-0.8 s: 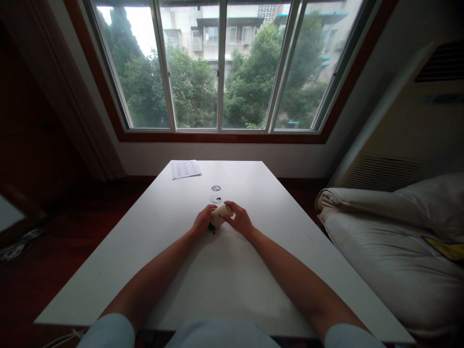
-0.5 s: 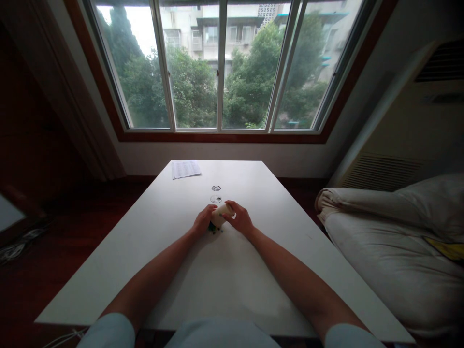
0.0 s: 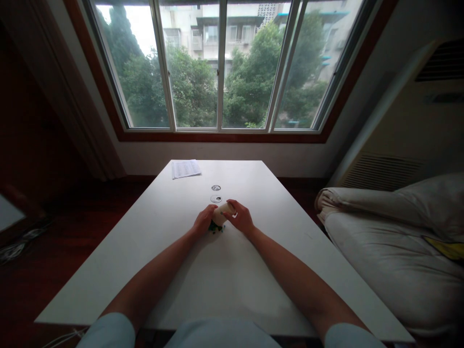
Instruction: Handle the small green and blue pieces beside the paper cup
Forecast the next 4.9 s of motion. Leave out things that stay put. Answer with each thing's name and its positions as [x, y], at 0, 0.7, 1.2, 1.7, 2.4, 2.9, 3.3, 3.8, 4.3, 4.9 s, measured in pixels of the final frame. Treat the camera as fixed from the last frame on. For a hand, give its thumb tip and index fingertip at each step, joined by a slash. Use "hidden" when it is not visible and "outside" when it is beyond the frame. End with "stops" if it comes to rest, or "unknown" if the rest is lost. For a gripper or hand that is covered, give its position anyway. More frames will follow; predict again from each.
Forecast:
brown paper cup: [222, 214] [223, 213] [224, 213] [224, 212] [224, 209] [221, 204] stops

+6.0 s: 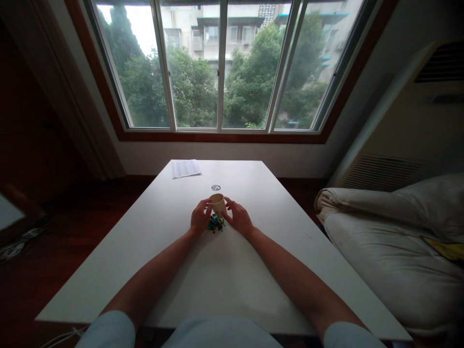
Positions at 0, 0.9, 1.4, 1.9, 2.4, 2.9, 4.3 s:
left hand: [210, 206]/[212, 201] [212, 212]/[214, 208] [214, 215]/[216, 210] [212, 211]/[210, 202] [211, 210]/[207, 197] [217, 222]/[218, 211] [226, 218]/[228, 221]
right hand: [225, 212]/[225, 198] [225, 201]/[222, 200] [222, 201]/[220, 196] [226, 202]/[226, 191] [223, 205]/[224, 194] [234, 200]/[232, 201] [231, 201]/[229, 203]

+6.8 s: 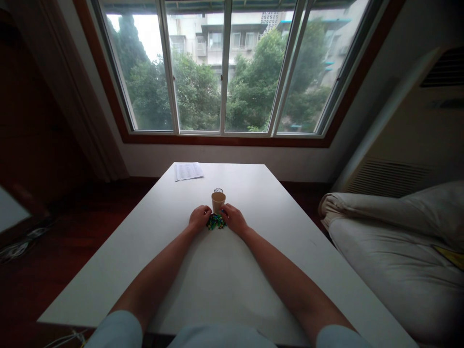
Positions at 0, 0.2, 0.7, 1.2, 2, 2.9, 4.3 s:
left hand: [210, 211]/[212, 213] [211, 213]/[213, 214] [209, 217]/[212, 217] [211, 218]/[214, 219] [212, 217]/[214, 217] [210, 214]/[212, 213] [217, 220]/[219, 216]
right hand: [223, 213]/[220, 211] [225, 213]/[222, 210] [225, 211]/[224, 212] [227, 207]/[223, 201] [222, 210]/[221, 197] [225, 208]/[226, 196] [230, 206]/[228, 207]

